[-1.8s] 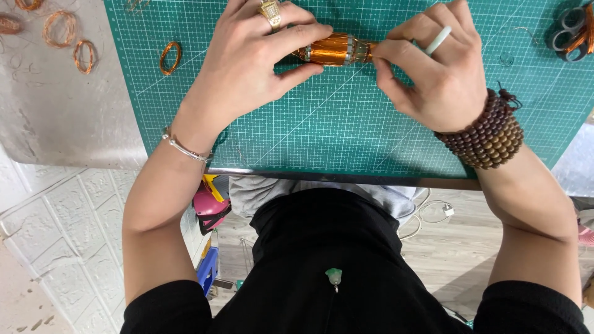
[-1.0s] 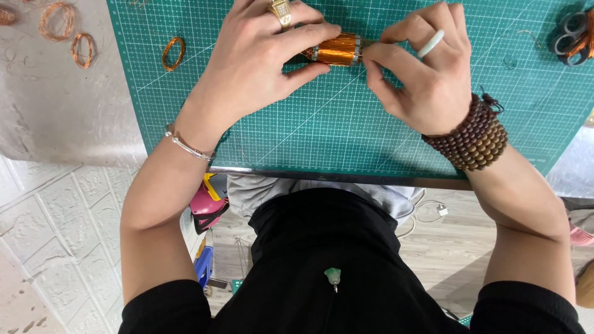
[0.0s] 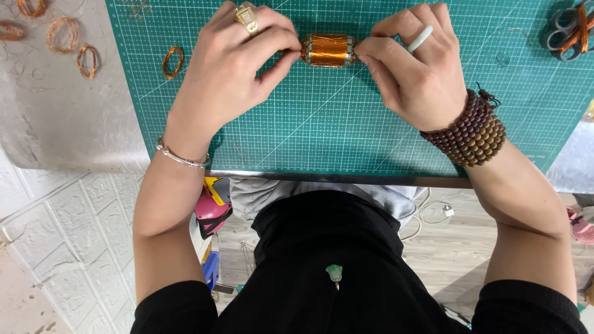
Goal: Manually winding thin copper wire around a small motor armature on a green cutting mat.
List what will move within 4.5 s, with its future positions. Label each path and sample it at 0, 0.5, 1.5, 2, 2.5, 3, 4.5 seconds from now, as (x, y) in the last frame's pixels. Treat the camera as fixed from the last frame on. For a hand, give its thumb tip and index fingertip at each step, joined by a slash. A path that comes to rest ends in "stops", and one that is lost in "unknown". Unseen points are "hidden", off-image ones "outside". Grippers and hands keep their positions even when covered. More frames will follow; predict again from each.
copper-wound motor armature: (329, 50) (337, 51) (340, 66) (346, 81) (343, 69) (332, 47) (364, 90)
thin copper wire strand: (355, 53) (359, 54) (369, 60) (379, 57) (386, 68) (362, 53) (384, 81)
left hand: (300, 46)/(293, 49) (319, 52)/(316, 55) (342, 85)/(342, 50) (347, 94)/(358, 61) (349, 82)/(361, 48) (340, 60)/(346, 21) (370, 78)/(376, 77)
right hand: (360, 50)/(363, 49) (362, 55)/(367, 50) (367, 56)/(378, 49) (382, 50)/(388, 49) (383, 51)/(378, 55) (369, 64)/(368, 65) (387, 77)/(391, 72)

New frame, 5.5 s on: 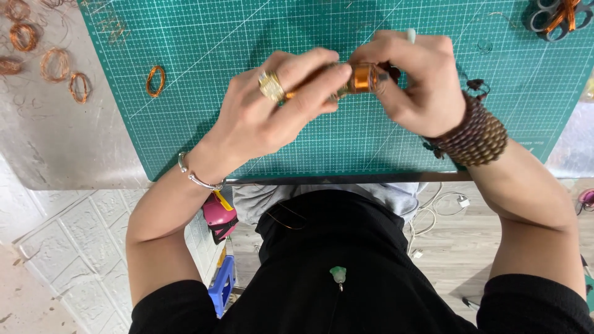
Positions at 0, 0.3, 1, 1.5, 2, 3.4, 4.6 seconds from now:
copper-wound motor armature: (327, 85) (326, 76) (323, 63) (323, 64) (331, 84) (321, 59) (342, 106)
thin copper wire strand: (362, 88) (343, 83) (342, 67) (346, 64) (354, 60) (341, 66) (362, 80)
left hand: (337, 85)/(340, 69) (332, 88)/(335, 49) (332, 73)/(332, 37) (329, 66)/(334, 42) (333, 85)/(342, 63) (329, 62)/(326, 36) (348, 105)/(355, 93)
right hand: (359, 66)/(357, 66) (347, 79)/(364, 62) (350, 67)/(352, 76) (379, 55)/(358, 69) (365, 58)/(360, 56) (346, 72)/(346, 71) (364, 67)/(367, 69)

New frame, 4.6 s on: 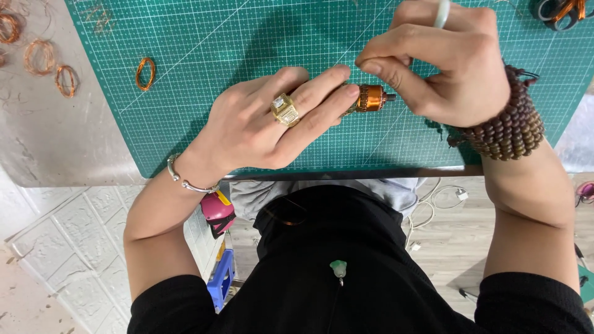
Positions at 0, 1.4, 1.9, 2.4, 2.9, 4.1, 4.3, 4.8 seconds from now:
copper-wound motor armature: (337, 101) (325, 87) (321, 86) (330, 109) (328, 96) (269, 50) (276, 50) (289, 66)
thin copper wire strand: (358, 72) (351, 70) (343, 97) (354, 80) (351, 71) (276, 222) (282, 224) (280, 230)
left hand: (344, 100)/(351, 87) (324, 85)/(334, 66) (322, 90)/(329, 64) (334, 107)/(341, 89) (335, 96)/(334, 80) (280, 69)/(278, 21) (285, 70)/(284, 22) (298, 88)/(300, 39)
right hand: (361, 58)/(364, 61) (356, 65)/(359, 63) (349, 78)/(349, 89) (362, 68)/(363, 66) (368, 56)/(356, 66) (475, 29)/(437, 7) outside (337, 48)/(324, 19)

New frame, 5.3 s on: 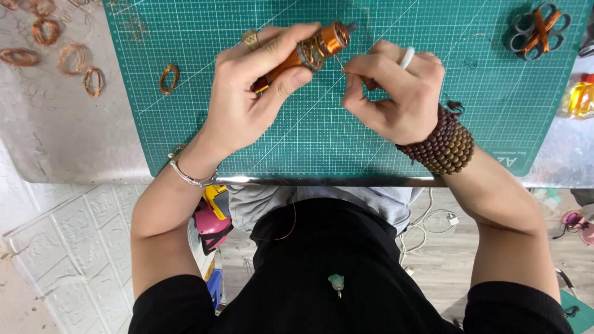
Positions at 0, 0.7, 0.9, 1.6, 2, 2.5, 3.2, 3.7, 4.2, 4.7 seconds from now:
copper-wound motor armature: (299, 58) (329, 94) (335, 100) (319, 68) (325, 82) (329, 97) (338, 115) (338, 120) (329, 103) (313, 69)
thin copper wire strand: (340, 65) (349, 67) (353, 66) (340, 79) (341, 77) (350, 72) (360, 65) (357, 69) (350, 88) (336, 79)
left hand: (307, 73)/(314, 28) (328, 95)/(342, 74) (337, 99)/(346, 80) (323, 75)/(318, 44) (325, 80)/(334, 58) (332, 93)/(340, 74) (343, 114)/(353, 91) (345, 124)/(346, 100) (336, 106)/(338, 80) (321, 72)/(320, 44)
right hand: (353, 67)/(349, 74) (351, 56)/(355, 60) (357, 57)/(362, 61) (352, 75)/(349, 83) (360, 71)/(351, 78) (353, 69)/(360, 69) (369, 50)/(367, 59) (367, 62)/(365, 61) (349, 90)/(351, 83) (351, 75)/(342, 81)

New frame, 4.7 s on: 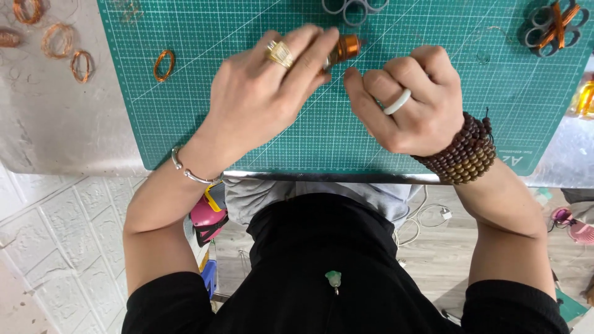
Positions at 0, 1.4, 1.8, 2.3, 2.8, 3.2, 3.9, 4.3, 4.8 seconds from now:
copper-wound motor armature: (320, 60) (342, 112) (287, 44) (265, 17) (295, 40) (320, 58) (337, 102) (339, 113) (315, 55)
thin copper wire strand: (345, 72) (360, 84) (351, 75) (339, 44) (331, 39) (343, 61) (355, 79) (365, 87) (346, 73)
left hand: (329, 63)/(330, 34) (352, 113)/(357, 94) (295, 63)/(297, 13) (258, 32)/outside (296, 59)/(300, 3) (330, 69)/(328, 34) (339, 96)/(343, 85) (349, 118)/(354, 91) (325, 68)/(325, 30)
right hand: (361, 68)/(351, 74) (361, 82)/(366, 89) (362, 73)/(361, 81) (370, 66)/(369, 42) (338, 49)/(337, 46) (362, 56)/(350, 61) (355, 69)/(362, 73) (366, 84)/(367, 81) (350, 77)/(353, 82)

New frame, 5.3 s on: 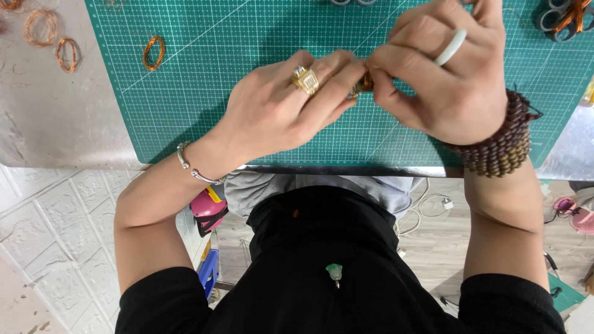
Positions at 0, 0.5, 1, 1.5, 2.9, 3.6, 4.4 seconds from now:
copper-wound motor armature: (339, 88) (352, 118) (289, 51) (277, 31) (279, 48) (297, 44) (265, 7)
thin copper wire strand: (366, 63) (367, 68) (356, 44) (347, 41) (386, 27) (336, 33) (333, 14)
left hand: (351, 84)/(355, 64) (360, 116)/(370, 99) (300, 76)/(314, 21) (260, 48)/outside (261, 59)/(287, 9) (294, 54)/(308, 3) (263, 22)/outside
right hand: (368, 58)/(374, 62) (371, 52)/(377, 66) (371, 42)/(369, 41) (407, 19)/(391, 24) outside (348, 40)/(345, 39) (380, 20)/(379, 28)

